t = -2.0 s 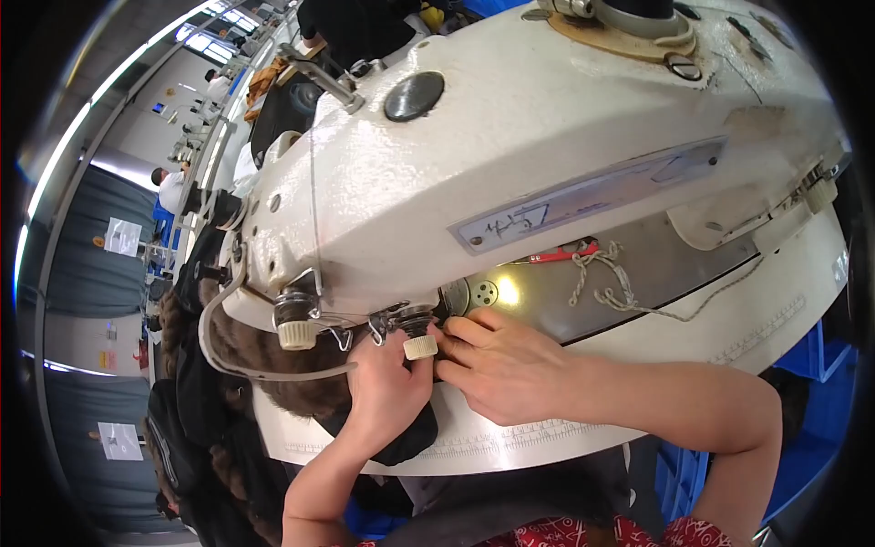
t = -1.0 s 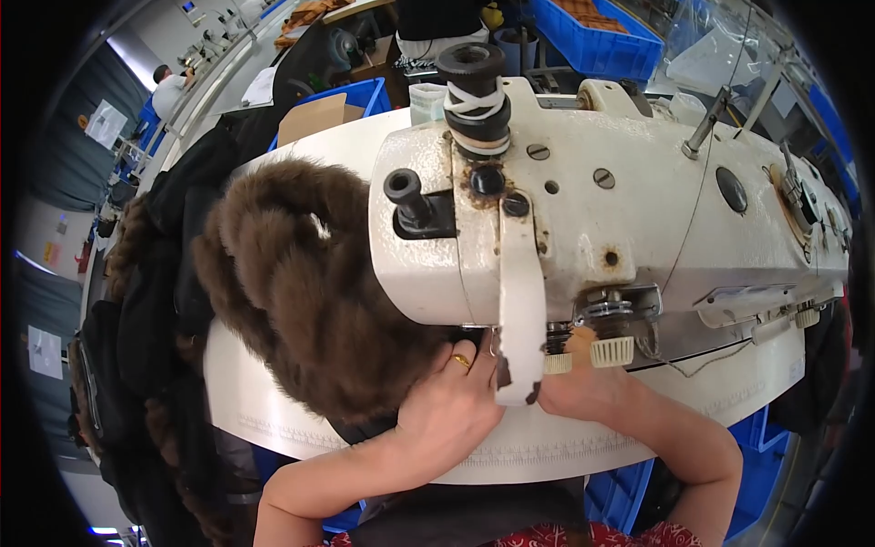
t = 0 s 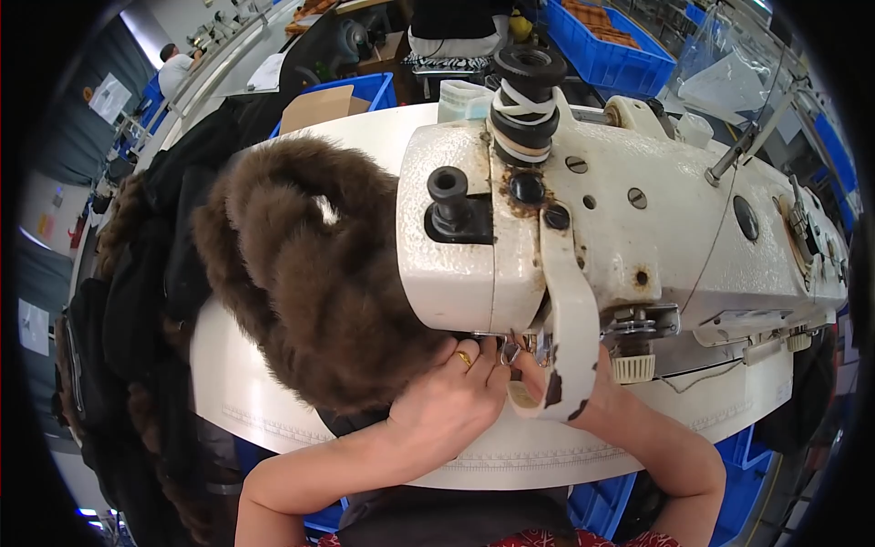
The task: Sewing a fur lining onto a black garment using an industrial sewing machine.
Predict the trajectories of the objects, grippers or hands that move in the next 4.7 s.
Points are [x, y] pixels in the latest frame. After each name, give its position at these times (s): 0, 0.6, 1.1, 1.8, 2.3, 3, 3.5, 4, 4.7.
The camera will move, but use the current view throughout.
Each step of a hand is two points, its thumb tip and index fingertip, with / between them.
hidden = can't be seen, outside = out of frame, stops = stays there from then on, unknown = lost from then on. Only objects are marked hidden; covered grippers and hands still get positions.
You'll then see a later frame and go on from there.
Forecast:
black bag with brown fur trim and handles: [335, 298] [344, 267] [381, 269] [397, 245] [391, 247] [382, 264] [375, 250] [393, 276] [416, 290]
left hand: [477, 395]/[488, 363] [472, 366]/[484, 336] [471, 384]/[478, 350] [417, 361]/[342, 302] [406, 364]/[341, 314] [394, 375]/[331, 323] [378, 378]/[317, 326] [376, 384]/[310, 328] [437, 377]/[442, 370]
right hand: [537, 377]/[515, 351] [533, 361]/[533, 355] [499, 369]/[488, 354] [472, 351]/[466, 316] [411, 501]/[384, 475] outside/[376, 545] [443, 338]/[444, 305] [466, 396]/[445, 374] [447, 434]/[463, 402]

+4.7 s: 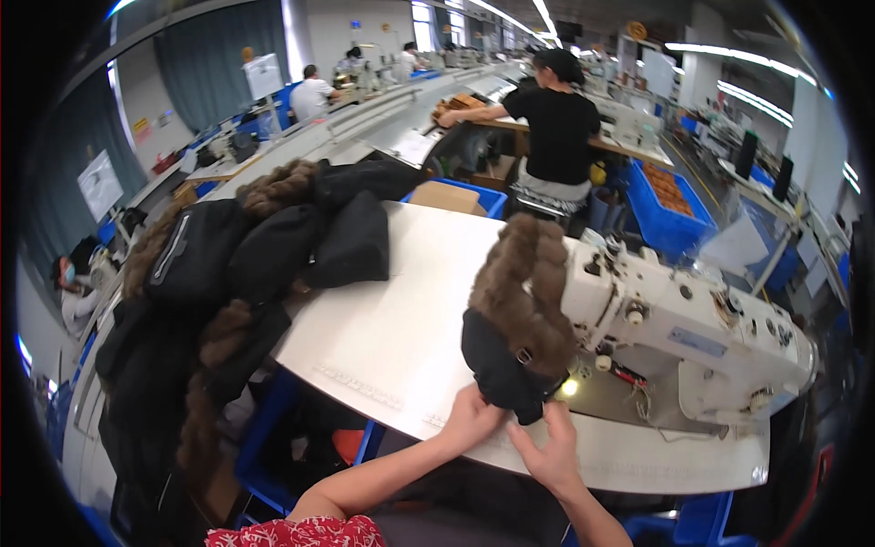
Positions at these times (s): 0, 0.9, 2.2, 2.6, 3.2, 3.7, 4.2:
black bag with brown fur trim and handles: [520, 331] [508, 310] [501, 304] [488, 311] [493, 306] stops
left hand: [508, 397]/[510, 395] [504, 383]/[503, 369] [487, 365]/[484, 363] [481, 408]/[491, 396] [480, 372]/[502, 367] [489, 375]/[509, 370] [492, 379]/[511, 374]
right hand: [511, 428]/[529, 408] [463, 423]/[497, 386] [541, 390]/[544, 378] [538, 396]/[538, 378] [554, 397]/[547, 390] [528, 382]/[532, 371] [533, 381]/[540, 376]

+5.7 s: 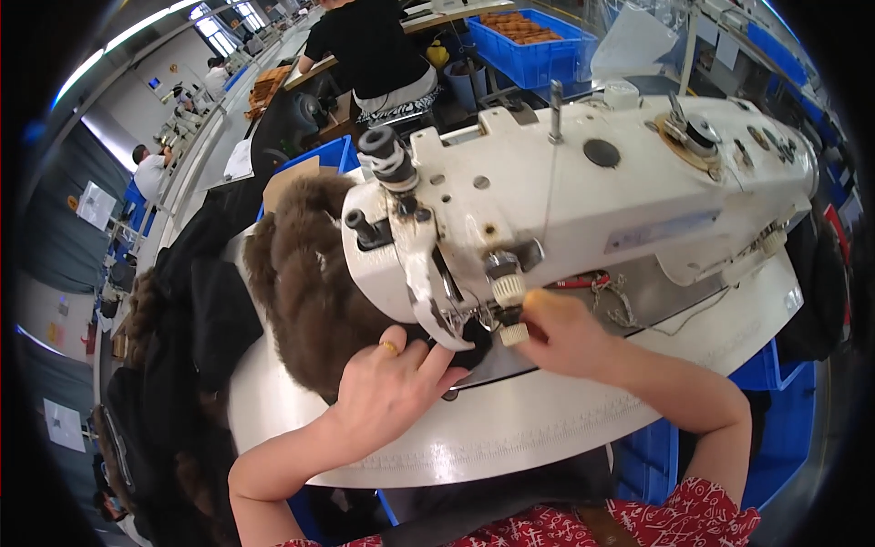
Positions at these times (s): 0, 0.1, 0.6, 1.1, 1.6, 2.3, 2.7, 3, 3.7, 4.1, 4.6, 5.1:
black bag with brown fur trim and handles: [335, 304] [331, 306] [331, 304] [325, 302] [323, 300] [324, 302] [332, 306] [331, 307] [330, 306] [336, 311] [356, 320] [345, 317]
left hand: [454, 371]/[442, 350] [457, 362]/[445, 341] [444, 341]/[447, 330] [448, 354]/[452, 340] [453, 356]/[438, 344] [445, 362]/[438, 348] [448, 349]/[437, 328] [454, 351]/[452, 343] [446, 355]/[449, 335] [456, 384]/[463, 356] [472, 389]/[474, 353] [476, 374]/[474, 355]
right hand: [516, 336]/[512, 331] [520, 327]/[517, 317] [486, 347]/[468, 339] [476, 339]/[478, 329] [471, 330]/[485, 322] [489, 382]/[474, 371] [493, 384]/[471, 371] [489, 384]/[461, 369] [483, 384]/[467, 365] [492, 413]/[488, 403] [526, 346]/[524, 342] [521, 326]/[525, 323]

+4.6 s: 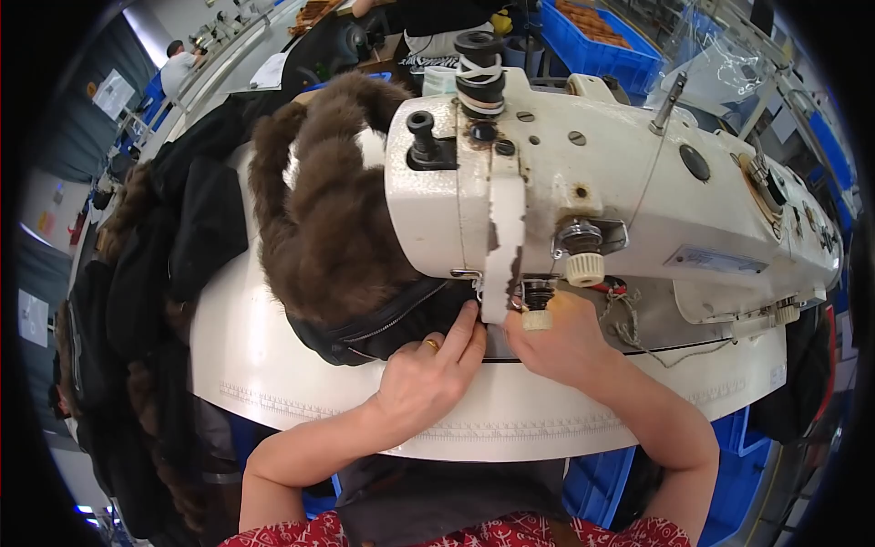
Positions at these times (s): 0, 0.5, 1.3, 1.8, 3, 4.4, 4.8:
black bag with brown fur trim and handles: [353, 257] [343, 251] [357, 256] [344, 238] [335, 258] [331, 315] [319, 314]
left hand: [457, 362]/[471, 326] [465, 348]/[469, 328] [461, 362]/[471, 329] [464, 339]/[476, 310] [408, 349]/[403, 340] [439, 339]/[435, 323] [436, 342]/[422, 331]
right hand: [522, 333]/[522, 329] [526, 312]/[531, 309] [518, 339]/[519, 337] [508, 334]/[524, 331] [461, 327]/[458, 311] [475, 324]/[482, 317] [472, 354]/[479, 351]

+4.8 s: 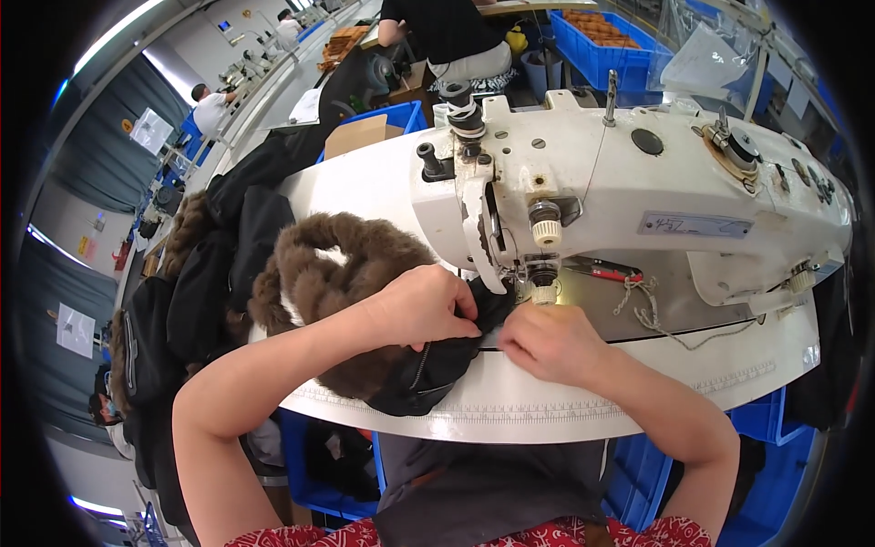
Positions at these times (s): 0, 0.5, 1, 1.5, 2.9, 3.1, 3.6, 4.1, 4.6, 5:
black bag with brown fur trim and handles: [372, 315] [378, 315] [379, 316] [373, 296] [412, 266] [416, 258] [405, 261] [385, 264] [389, 256] [398, 249]
left hand: [475, 335]/[463, 327] [481, 323]/[466, 318] [466, 300]/[456, 305] [476, 314]/[470, 309] [456, 361]/[479, 338] [444, 360]/[470, 339] [467, 358]/[463, 338] [451, 343]/[459, 333] [459, 335]/[457, 328] [466, 343]/[460, 323]
right hand: [509, 347]/[514, 343] [504, 321]/[509, 306] [496, 329]/[508, 319] [482, 325]/[491, 325] [489, 325]/[524, 349] [508, 313]/[535, 346] [493, 343]/[506, 348] [504, 346]/[489, 337] [500, 342]/[488, 325] [497, 338]/[497, 323]

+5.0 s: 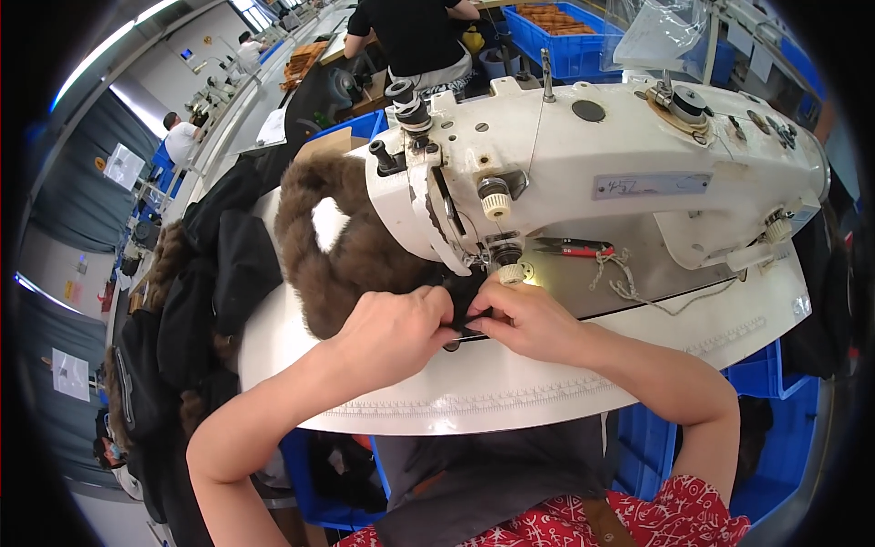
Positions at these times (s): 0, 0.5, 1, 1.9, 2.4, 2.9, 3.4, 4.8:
left hand: [446, 337]/[437, 318] [447, 328]/[443, 320] [451, 335]/[440, 318] [448, 317]/[444, 309] [443, 309]/[450, 290] [454, 337]/[468, 306] [470, 354]/[484, 312] [459, 342]/[464, 307]
right hand: [477, 329]/[475, 315] [478, 320]/[472, 310] [506, 304]/[495, 296] [469, 369]/[459, 334] [473, 364]/[459, 335] [468, 373]/[463, 344] [498, 392]/[504, 372] [518, 339]/[501, 319]

